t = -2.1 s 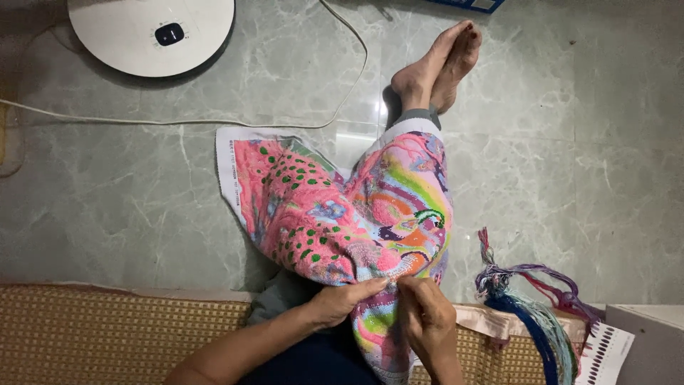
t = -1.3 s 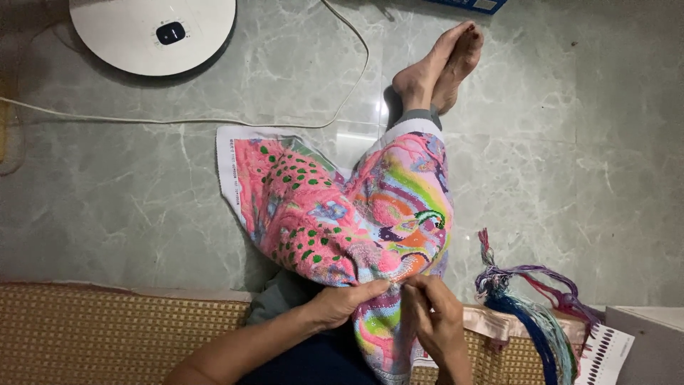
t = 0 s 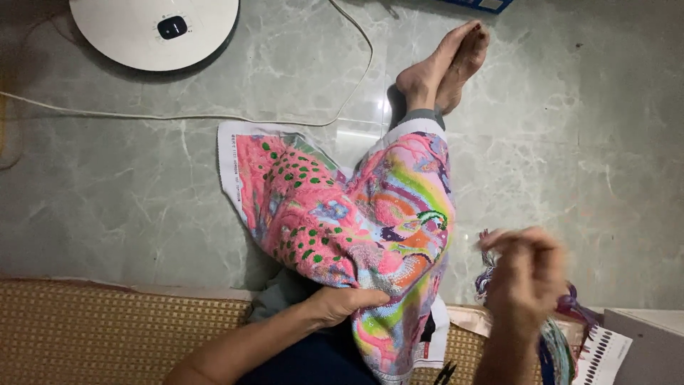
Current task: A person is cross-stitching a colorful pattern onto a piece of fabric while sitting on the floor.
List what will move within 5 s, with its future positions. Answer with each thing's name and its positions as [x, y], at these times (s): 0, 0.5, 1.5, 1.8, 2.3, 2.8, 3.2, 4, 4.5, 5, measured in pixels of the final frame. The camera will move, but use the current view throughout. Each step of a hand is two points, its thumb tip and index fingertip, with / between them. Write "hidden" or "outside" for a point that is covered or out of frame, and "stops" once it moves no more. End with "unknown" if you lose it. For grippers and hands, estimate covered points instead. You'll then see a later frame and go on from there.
needle with white thread: [480, 245] [396, 281] [392, 282] [390, 283] [393, 282] [392, 283] [395, 282] [387, 299] [440, 374] [411, 296]
left hand: [383, 301]/[394, 291] [382, 290]/[395, 289] [383, 289]/[393, 285] [382, 291]/[391, 286] [379, 285]/[394, 287] [377, 286]/[390, 287] [380, 287]/[391, 287] [387, 299]/[395, 295] [386, 298]/[397, 285] [382, 298]/[391, 295]
right hand: [514, 244]/[521, 240] [401, 291]/[401, 280] [398, 304]/[395, 281] [397, 301]/[394, 280] [400, 295]/[397, 284] [401, 297]/[396, 282] [402, 292]/[399, 287] [380, 313]/[391, 305] [444, 72]/[473, 21] [424, 293]/[437, 275]

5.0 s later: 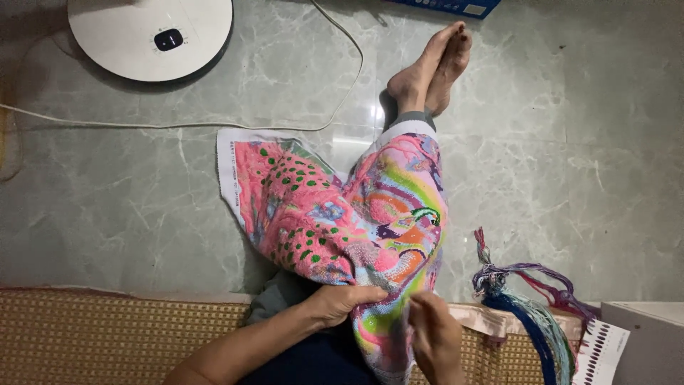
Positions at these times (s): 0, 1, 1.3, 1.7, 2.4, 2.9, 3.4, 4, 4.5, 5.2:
needle with white thread: [409, 295] [395, 283] [390, 284] [393, 281] [389, 282] [394, 285] [384, 278] [413, 273] [600, 235] [394, 281]
left hand: [380, 297]/[389, 295] [380, 296]/[390, 291] [380, 295]/[388, 292] [381, 284]/[394, 285] [381, 286]/[390, 283] [382, 299]/[392, 297] [380, 293]/[388, 286] [382, 299]/[391, 286] [381, 300]/[391, 292] [379, 287]/[391, 286]
right hand: [421, 292]/[434, 274] [401, 304]/[397, 281] [400, 305]/[397, 282] [396, 302]/[398, 283] [392, 296]/[394, 287] [396, 297]/[399, 282] [387, 290]/[387, 273] [442, 246]/[439, 252] [605, 241]/[602, 236] [398, 300]/[398, 279]

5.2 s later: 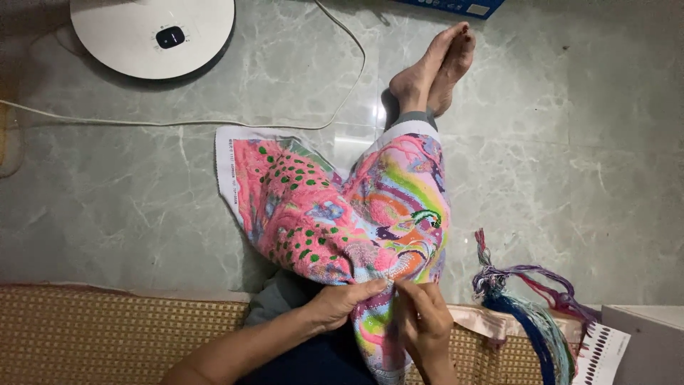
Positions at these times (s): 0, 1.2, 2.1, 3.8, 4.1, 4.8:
needle with white thread: [394, 281] [391, 282] [389, 279] [440, 369] [407, 298] [391, 280]
right hand: [399, 300]/[399, 279] [398, 297]/[395, 280] [398, 295]/[394, 278] [435, 63]/[463, 38] [419, 265]/[428, 250] [397, 295]/[395, 278]

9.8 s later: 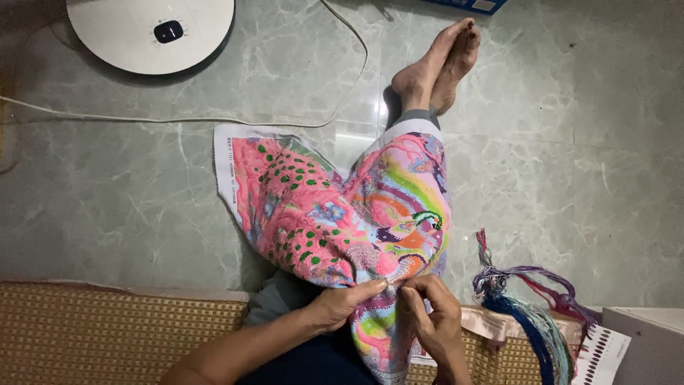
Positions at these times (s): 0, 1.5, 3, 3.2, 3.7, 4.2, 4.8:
needle with white thread: [397, 282] [412, 280] [388, 282] [391, 282] [389, 282] [396, 281] [383, 279]
right hand: [404, 292]/[401, 290] [421, 285]/[418, 279] [393, 296]/[393, 280] [396, 292]/[395, 282] [393, 290]/[391, 285] [403, 289]/[399, 289] [384, 292]/[386, 276]

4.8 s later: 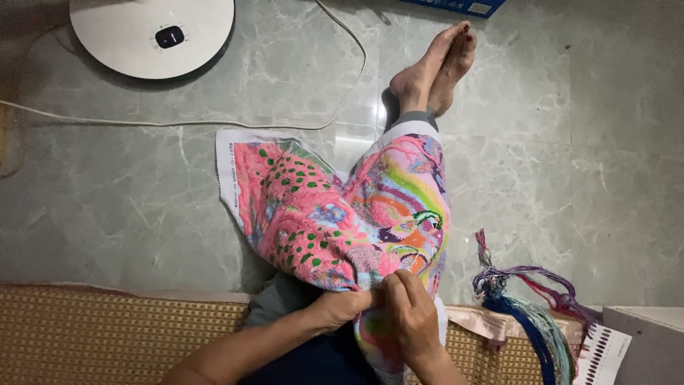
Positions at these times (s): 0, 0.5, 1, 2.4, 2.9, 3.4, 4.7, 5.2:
needle with white thread: [384, 280] [437, 367] [410, 299] [393, 280] [386, 281] [386, 283] [386, 282] [392, 285]
left hand: [384, 298]/[393, 290] [385, 294]/[395, 287] [383, 295]/[393, 290] [380, 287]/[391, 286] [376, 281]/[390, 281] [376, 284]/[386, 282] [373, 284]/[381, 284] [377, 288]/[388, 286]
right hand: [385, 294]/[387, 277] [425, 119]/[437, 116] [415, 288]/[426, 276] [396, 293]/[397, 281] [391, 292]/[392, 283] [389, 291]/[391, 285] [391, 293]/[391, 284] [397, 295]/[393, 292]

